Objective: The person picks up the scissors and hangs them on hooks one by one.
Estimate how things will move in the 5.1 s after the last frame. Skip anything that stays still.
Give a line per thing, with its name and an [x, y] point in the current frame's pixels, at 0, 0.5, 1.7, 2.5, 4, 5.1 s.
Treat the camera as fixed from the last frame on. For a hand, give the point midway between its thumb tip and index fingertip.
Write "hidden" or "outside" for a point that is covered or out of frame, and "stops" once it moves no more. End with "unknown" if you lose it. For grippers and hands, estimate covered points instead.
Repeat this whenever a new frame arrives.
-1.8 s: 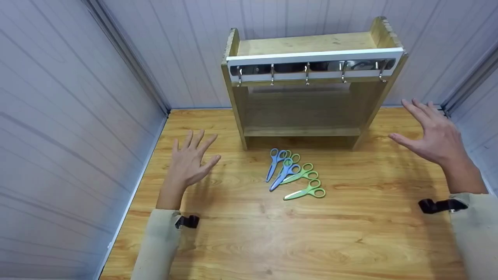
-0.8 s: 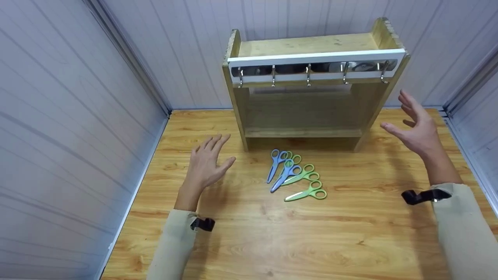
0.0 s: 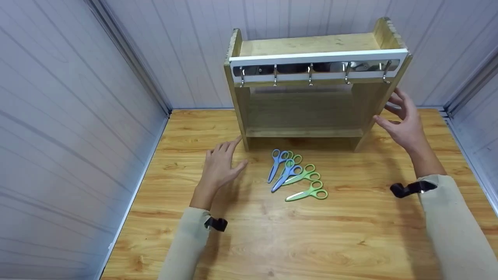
left hand: [242, 147] [250, 149] [261, 154] [263, 159] [271, 165] [270, 166]

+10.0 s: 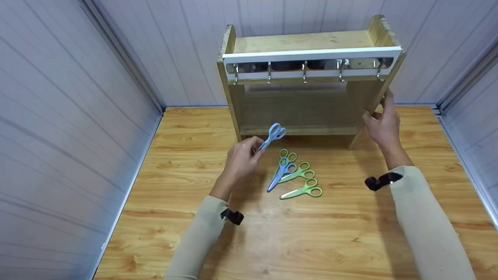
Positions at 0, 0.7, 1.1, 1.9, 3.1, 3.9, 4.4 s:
blue scissors: [271, 138] [266, 131] [263, 126] [248, 116] [236, 101] stops
left hand: [262, 146] [256, 140] [254, 136] [239, 127] [228, 113] stops

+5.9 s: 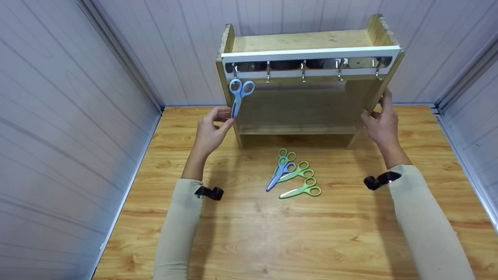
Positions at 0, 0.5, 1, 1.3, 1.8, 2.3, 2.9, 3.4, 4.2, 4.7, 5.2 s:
left hand: [230, 114] [230, 115] [229, 118] [230, 121] [232, 128] [236, 133] [244, 139] [249, 142] [257, 150] [263, 154] [266, 156]

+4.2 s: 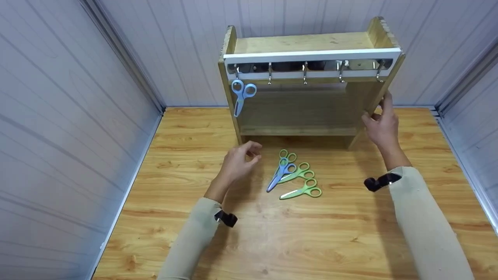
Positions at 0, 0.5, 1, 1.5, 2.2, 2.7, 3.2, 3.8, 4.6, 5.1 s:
left hand: [258, 151] [264, 155] [267, 157] [270, 164] [273, 174] [274, 176] stops

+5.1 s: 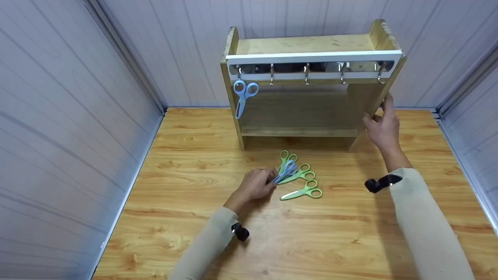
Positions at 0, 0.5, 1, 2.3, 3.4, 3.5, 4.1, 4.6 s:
blue scissors: [284, 173] [284, 171] [284, 166] [281, 155] [275, 142] [274, 140] [271, 131] [269, 125]
left hand: [274, 179] [273, 178] [273, 173] [269, 162] [262, 151] [261, 149] [258, 140] [257, 134]

